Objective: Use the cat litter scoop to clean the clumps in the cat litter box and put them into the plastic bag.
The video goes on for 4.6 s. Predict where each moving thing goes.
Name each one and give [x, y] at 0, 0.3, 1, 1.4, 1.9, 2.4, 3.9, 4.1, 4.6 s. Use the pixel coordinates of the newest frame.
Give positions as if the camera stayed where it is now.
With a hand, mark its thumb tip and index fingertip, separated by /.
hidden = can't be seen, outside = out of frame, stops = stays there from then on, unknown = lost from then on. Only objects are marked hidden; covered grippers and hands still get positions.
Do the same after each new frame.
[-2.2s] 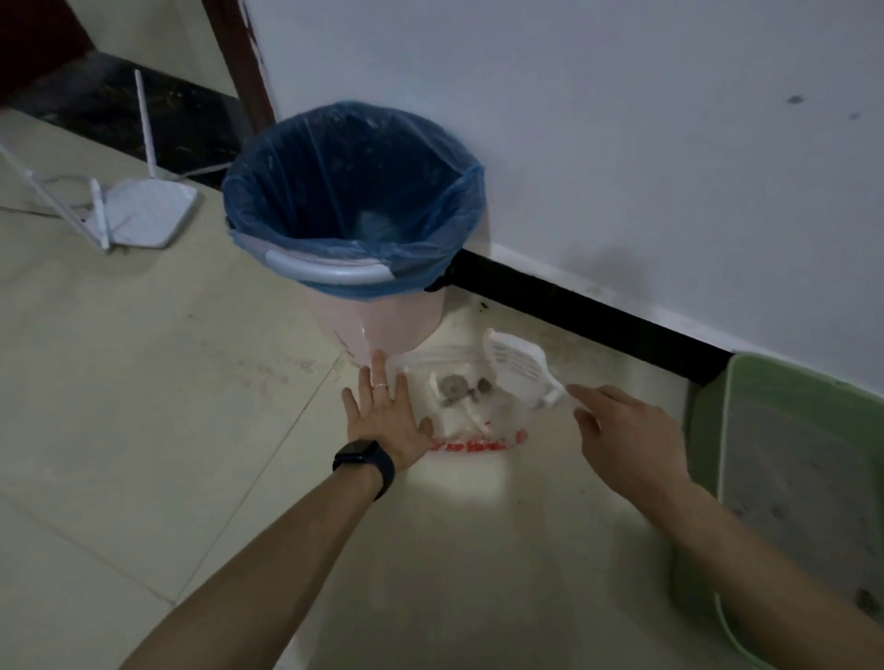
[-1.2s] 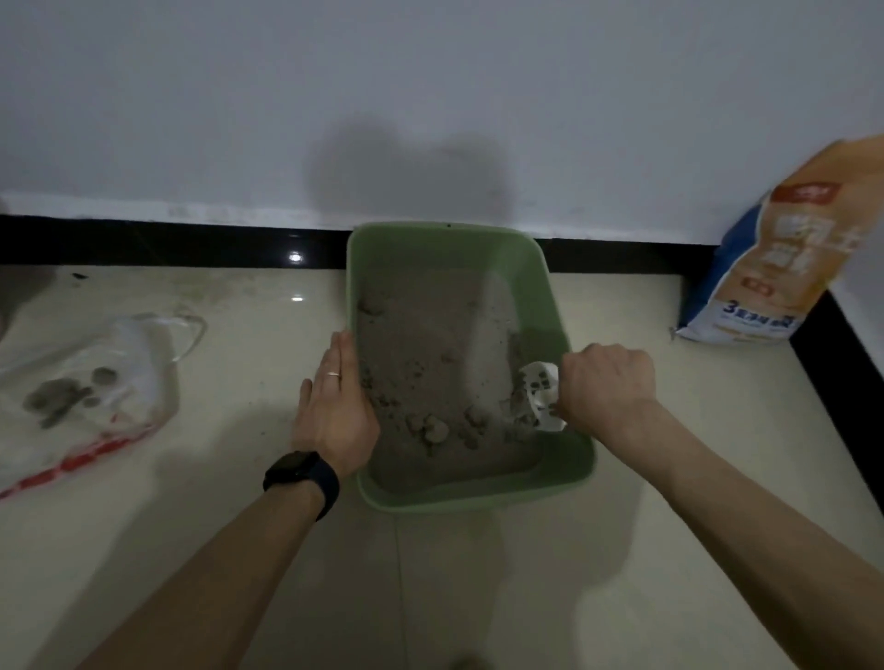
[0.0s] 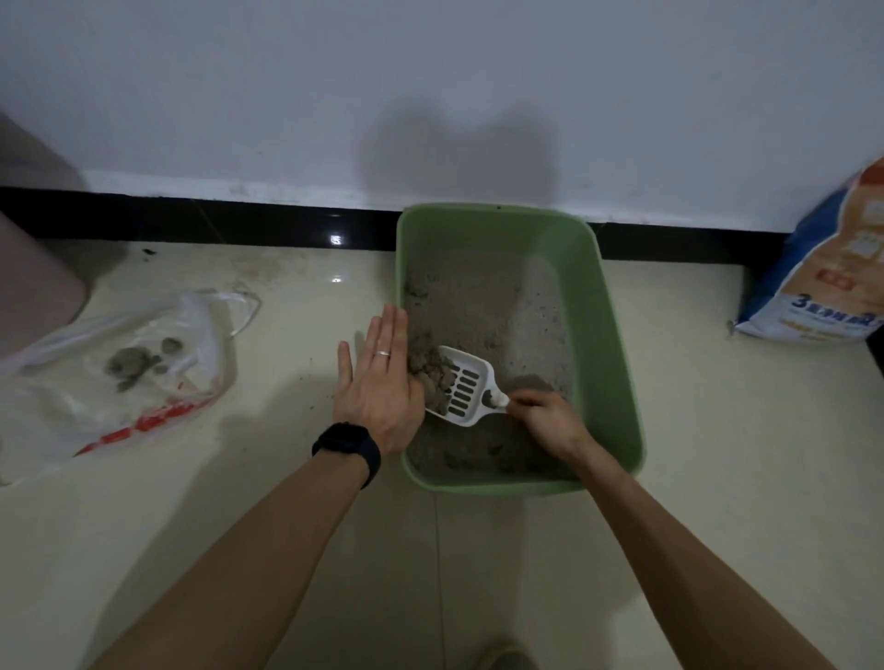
white slotted litter scoop: [463, 388] [470, 362] [490, 352] [495, 349] [500, 352] [469, 316] [124, 323] [178, 287] [538, 368]
left hand: [407, 371]/[393, 307] [415, 366]/[392, 305] [420, 364]/[393, 306] [422, 366]/[393, 306] [422, 367]/[393, 308] [340, 335]/[333, 274] [65, 421]/[27, 375] [71, 390]/[53, 350] [381, 349]/[365, 296]
right hand: [504, 402]/[494, 404] [513, 393]/[497, 397] [532, 394]/[520, 406] [536, 392]/[528, 409] [543, 390]/[537, 408] [519, 362]/[515, 386] [195, 330]/[196, 327] [237, 306]/[242, 296] [583, 383]/[584, 387]

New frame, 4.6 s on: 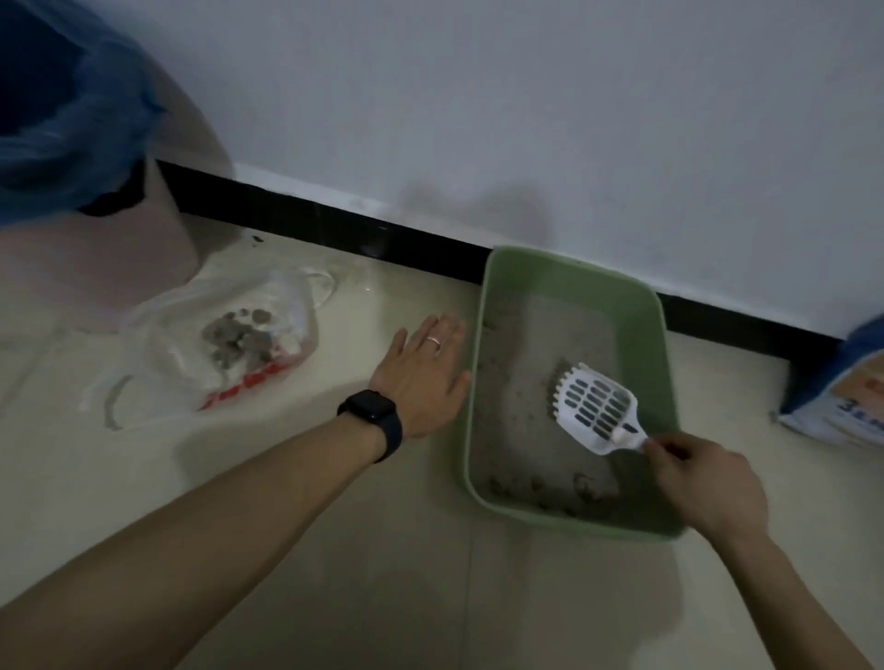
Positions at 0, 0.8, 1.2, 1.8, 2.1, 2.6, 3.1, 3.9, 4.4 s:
white slotted litter scoop: [602, 414] [581, 477] [516, 465] [528, 402] [551, 379] [567, 381] [572, 385] [431, 286] [273, 312]
left hand: [466, 367]/[458, 316] [477, 397]/[467, 346] [485, 394]/[470, 347] [487, 393]/[475, 343] [493, 393]/[483, 338] [493, 394]/[482, 339] [493, 396]/[482, 340] [217, 335]/[201, 286] [170, 376]/[140, 323]
right hand: [647, 436]/[644, 440] [634, 478]/[647, 493] [565, 474]/[553, 479] [559, 427]/[549, 438] [579, 423]/[570, 437] [593, 428]/[583, 435] [601, 432]/[588, 444] [473, 334]/[460, 345] [318, 334]/[317, 335]

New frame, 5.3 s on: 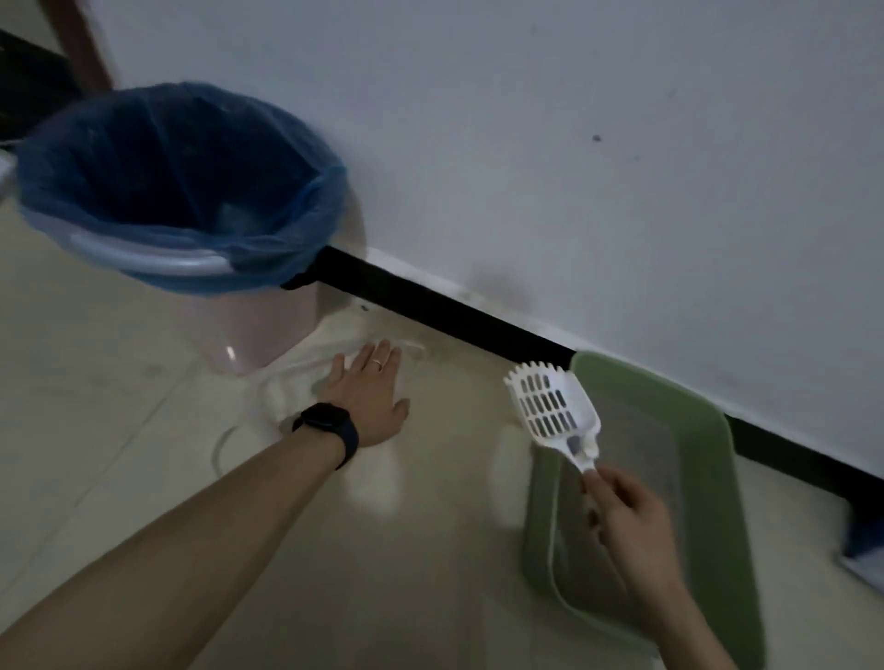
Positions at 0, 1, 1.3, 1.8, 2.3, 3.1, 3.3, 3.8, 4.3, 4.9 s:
white slotted litter scoop: [557, 413] [597, 494] [587, 445] [592, 428] [629, 445] [661, 486] [666, 488] [579, 404] [377, 378] [395, 366]
left hand: [411, 394]/[395, 341] [560, 478]/[559, 424] [563, 480]/[558, 429] [565, 481]/[558, 428] [564, 476]/[564, 421] [576, 485]/[571, 433] [575, 486]/[572, 434] [409, 408]/[399, 358] [274, 436]/[253, 387] [322, 425]/[293, 365]
right hand: [587, 474]/[577, 486] [614, 524]/[610, 549] [586, 470]/[580, 487] [582, 450]/[571, 453] [638, 495]/[622, 497] [672, 544]/[656, 545] [674, 549]/[660, 563] [595, 465]/[581, 480] [408, 413]/[404, 421] [431, 398]/[426, 397]

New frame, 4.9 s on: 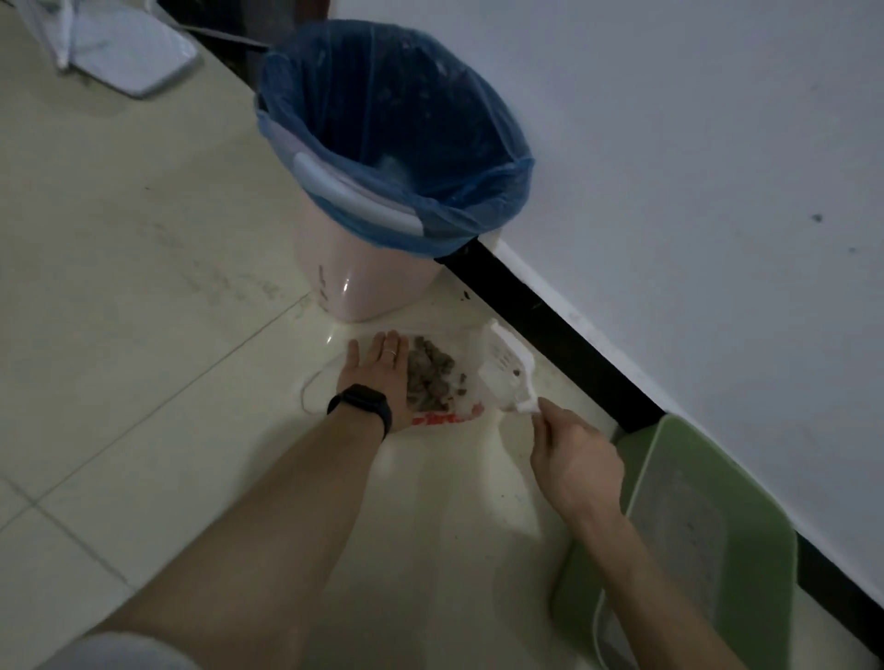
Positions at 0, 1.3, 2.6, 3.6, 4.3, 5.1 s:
white slotted litter scoop: [510, 372] [706, 579] [658, 501] [750, 593] [744, 521] [492, 379]
left hand: [413, 399]/[402, 332] [622, 543]/[642, 491] [621, 553]/[646, 491] [631, 556]/[658, 503] [548, 427]/[556, 376] [404, 395]/[391, 338]
right hand: [538, 416]/[530, 412] [738, 628]/[732, 612] [647, 523]/[632, 523] [737, 656]/[709, 662] [734, 585]/[712, 598] [517, 428]/[513, 407]

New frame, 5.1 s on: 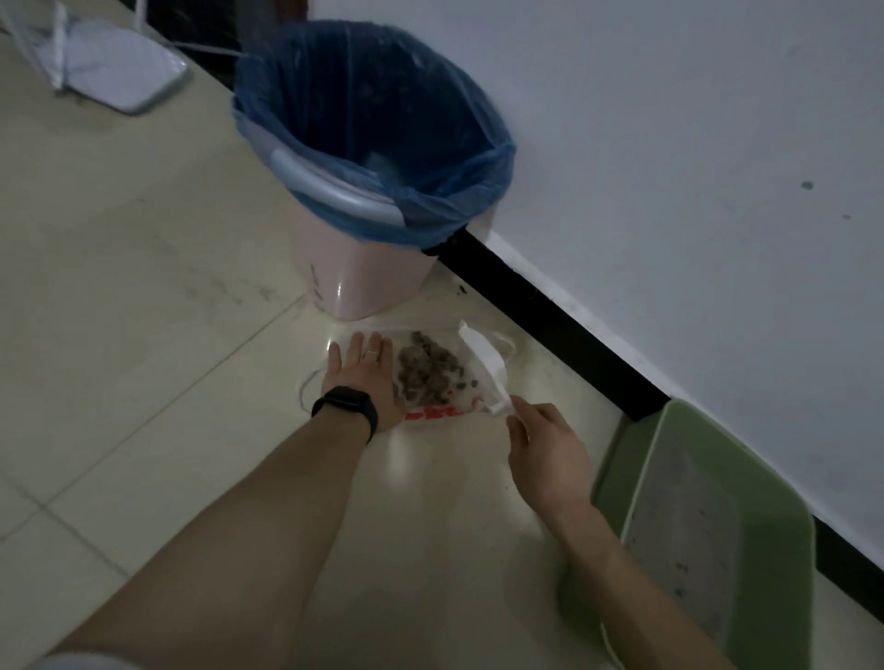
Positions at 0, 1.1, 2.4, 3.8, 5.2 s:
white slotted litter scoop: [488, 369] [692, 654] [702, 581] [480, 373] [745, 662]
left hand: [401, 389]/[386, 333] [634, 541]/[648, 492] [639, 542]/[649, 491] [385, 395]/[369, 348] [651, 542]/[650, 481]
right hand: [515, 416]/[510, 397] outside [729, 649]/[718, 653] [519, 412]/[513, 418] outside

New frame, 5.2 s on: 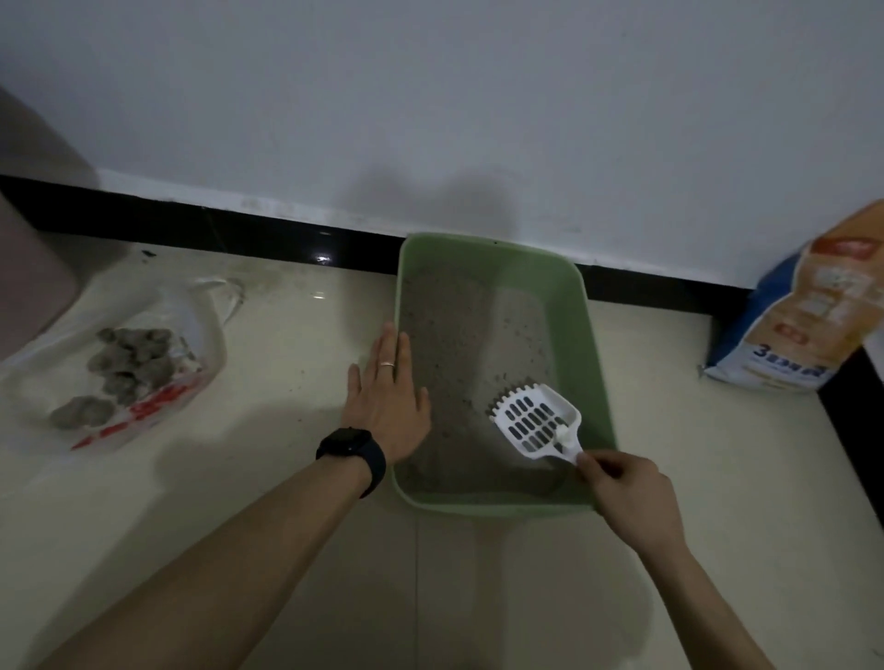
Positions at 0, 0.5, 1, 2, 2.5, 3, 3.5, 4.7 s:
white slotted litter scoop: [541, 424] [504, 430] [467, 378] [505, 330] [498, 340] [490, 357] [490, 358] [67, 391]
left hand: [423, 382]/[398, 329] [413, 386]/[393, 327] [413, 387]/[391, 327] [412, 386]/[391, 327] [412, 385]/[393, 329] [412, 385]/[393, 329] [411, 387]/[394, 330] outside
right hand: [578, 456]/[572, 464] [536, 452]/[534, 473] [484, 403]/[475, 427] [516, 391]/[508, 418] [516, 399]/[504, 426] [510, 412]/[500, 440] [512, 420]/[500, 443] [183, 421]/[141, 371]

